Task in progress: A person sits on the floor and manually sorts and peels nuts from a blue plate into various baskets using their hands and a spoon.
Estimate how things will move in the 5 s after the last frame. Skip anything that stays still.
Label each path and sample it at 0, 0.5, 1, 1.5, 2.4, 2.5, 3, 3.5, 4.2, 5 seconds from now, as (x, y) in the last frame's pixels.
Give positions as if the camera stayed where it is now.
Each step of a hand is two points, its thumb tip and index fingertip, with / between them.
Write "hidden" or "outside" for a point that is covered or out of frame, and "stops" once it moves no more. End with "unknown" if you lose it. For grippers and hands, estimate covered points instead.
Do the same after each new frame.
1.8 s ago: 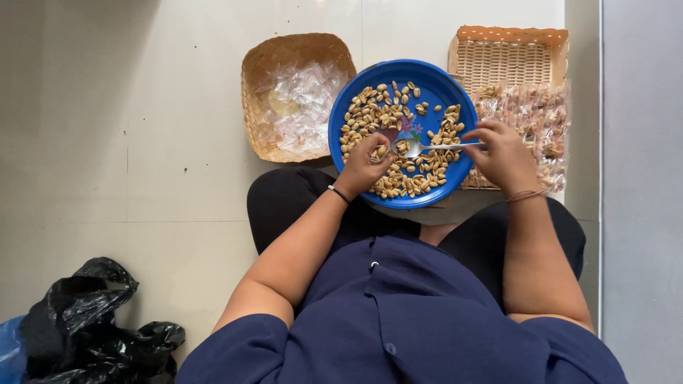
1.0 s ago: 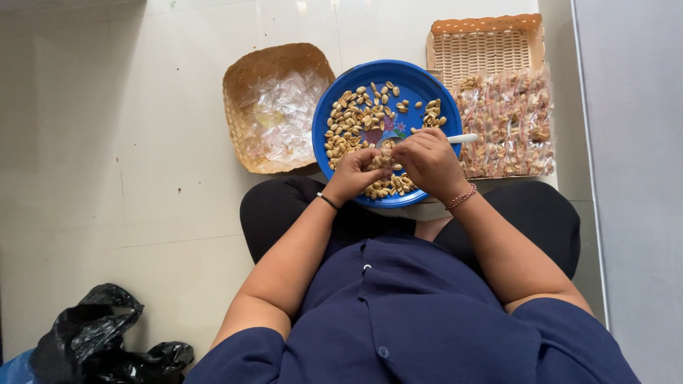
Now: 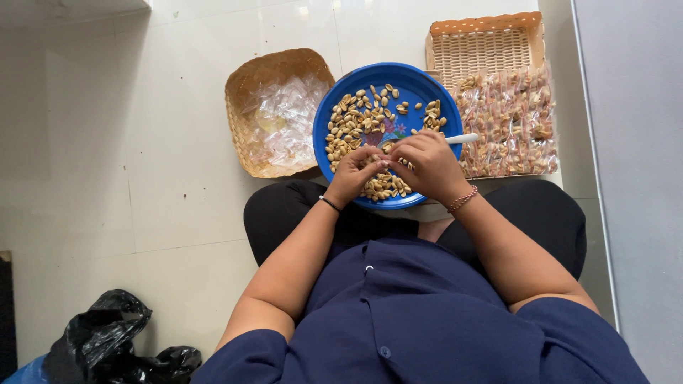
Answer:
small clear plastic bag: (385, 159) (385, 158) (386, 156) (455, 78) (467, 87) (457, 89) stops
left hand: (386, 163)/(385, 156) (383, 159)/(384, 153) (386, 160)/(387, 159) (357, 149)/(343, 125) (333, 146)/(325, 128) (333, 145)/(325, 128) (285, 142)/(282, 134) (242, 132)/(239, 123) (229, 133)/(222, 122) (247, 124)/(244, 121)
right hand: (389, 162)/(395, 162) (388, 165)/(391, 160) (388, 160)/(394, 161) (473, 84)/(475, 85) (461, 79)/(462, 74) (423, 97)/(417, 97) (389, 124)/(390, 126) (464, 334)/(456, 326) (434, 254)/(431, 255) (444, 205)/(450, 201)

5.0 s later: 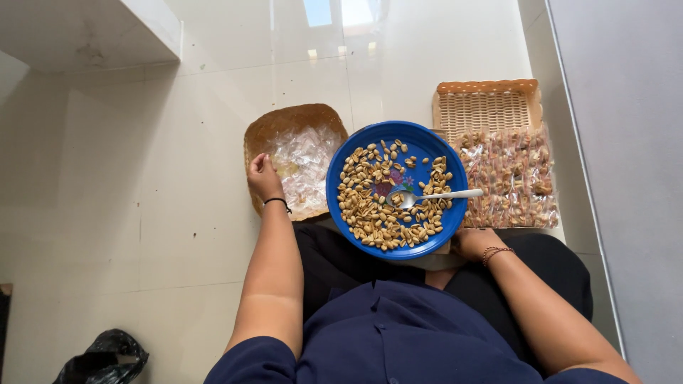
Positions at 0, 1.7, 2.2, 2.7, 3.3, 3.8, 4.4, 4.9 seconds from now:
round blue plate: (397, 190) (397, 190) (397, 190) (397, 190) (397, 190) (397, 190) (381, 157) (381, 159)
left hand: (266, 157)/(263, 154) (332, 192)/(335, 184) (328, 190)/(327, 183) (321, 167)/(312, 160) (257, 167)/(252, 145) (265, 135)/(270, 128) (300, 208)/(301, 178) (290, 198)/(297, 188)
right hand: (453, 246)/(459, 242) (594, 263)/(588, 270) unknown

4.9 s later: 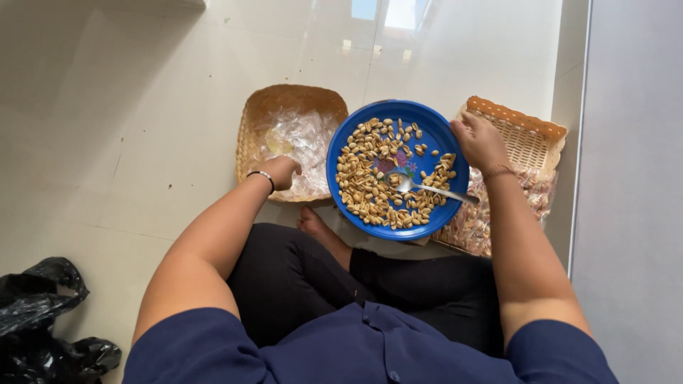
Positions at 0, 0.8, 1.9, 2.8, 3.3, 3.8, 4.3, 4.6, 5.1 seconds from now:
round blue plate: (397, 170) (398, 190) (408, 182) stops
metal spoon: (434, 190) (434, 190) (434, 190) (434, 190) (434, 190) (434, 190) (443, 196) (439, 186) (448, 160)
small clear plastic bag: (301, 169) (315, 134) (410, 186) (409, 182) (399, 189) (403, 191) (377, 179) stops
left hand: (289, 180)/(299, 173) (312, 135)/(314, 127) (409, 195)/(421, 186) (411, 192)/(408, 191) (395, 202)/(405, 184) (401, 210)/(404, 197) (398, 180)/(384, 173) stops
right hand: (449, 123)/(459, 119) (419, 131)/(422, 132) (418, 195)/(418, 187) (411, 197)/(414, 189) (399, 197)/(399, 194) (406, 206)/(397, 206) (471, 214)/(480, 212) (464, 179)/(460, 175) (476, 153)/(463, 156)

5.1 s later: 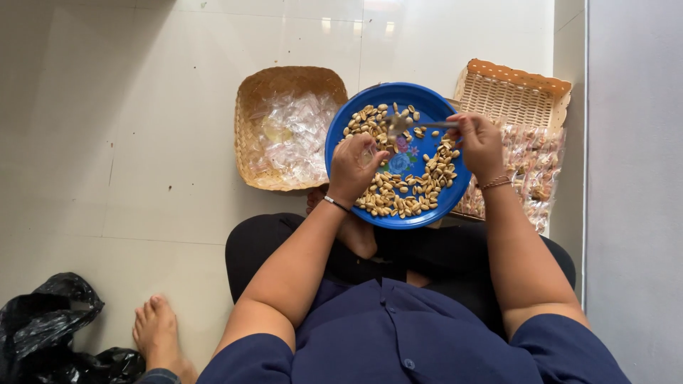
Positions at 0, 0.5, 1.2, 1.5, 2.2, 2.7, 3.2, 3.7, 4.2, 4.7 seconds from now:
metal spoon: (435, 125) (444, 150) (483, 145) (474, 150) (509, 144) (533, 141) (486, 173) (447, 174) (509, 159) (521, 148)
small clear plastic bag: (368, 154) (368, 155) (404, 152) (410, 158) (413, 150) (400, 150) (382, 147) (398, 147) (409, 145) (418, 146)
left hand: (388, 151)/(372, 149) (386, 150)/(371, 151) (412, 158)/(412, 150) (420, 164)/(414, 150) (411, 162)/(414, 145) (414, 153)/(383, 113) (394, 147)/(359, 114) (417, 149)/(395, 121) (430, 147)/(417, 123) (428, 148)/(428, 120)
right hand: (463, 115)/(450, 119) (487, 130)/(473, 135) (517, 125)/(503, 130) (472, 138)/(469, 135) (472, 145)/(477, 137) (547, 127)/(538, 132) (505, 152)/(496, 157) (477, 159)/(465, 164) (564, 149)/(545, 154) (584, 129)/(559, 137)

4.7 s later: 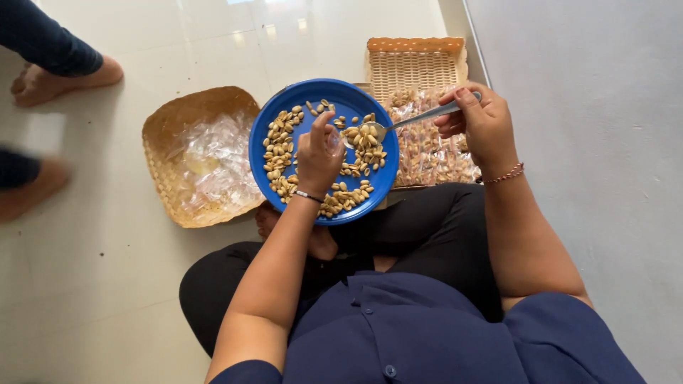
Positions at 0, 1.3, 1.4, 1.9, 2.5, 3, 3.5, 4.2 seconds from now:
round blue plate: (323, 151) (323, 151) (323, 151) (323, 151) (324, 148) (333, 157) (307, 154) (307, 154)
metal spoon: (415, 118) (370, 119) (370, 120) (390, 136) (357, 153) stops
left hand: (343, 139)/(332, 113) (340, 149)/(334, 114) (339, 149)/(334, 114) (339, 145)/(320, 108) (330, 139)/(326, 111) (319, 142)/(311, 107) (333, 150)/(329, 108) (346, 160)/(332, 123)
right hand: (465, 85)/(449, 98) (391, 115)/(391, 122) (394, 116)/(391, 121) (428, 108)/(419, 115) (387, 150)/(397, 127) (395, 158)/(392, 133) (359, 143)/(348, 130) (339, 158)/(339, 156)

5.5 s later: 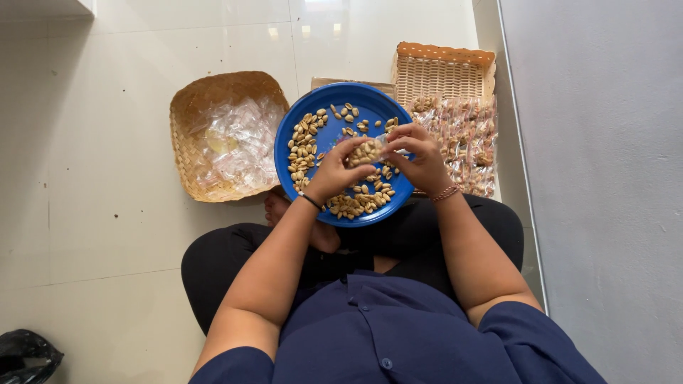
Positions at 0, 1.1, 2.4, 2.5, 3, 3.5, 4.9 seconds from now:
left hand: (376, 169)/(372, 138) (367, 151)/(371, 138) (382, 179)/(379, 136) (384, 173)/(385, 151) (383, 182)/(381, 172) (384, 173)/(382, 147) (383, 163)/(383, 151)
right hand: (382, 152)/(384, 149) (389, 157)/(384, 152) (375, 156)/(375, 153) (369, 162)/(369, 156) (369, 173)/(373, 170) (387, 151)/(390, 153) (386, 158)/(388, 156)

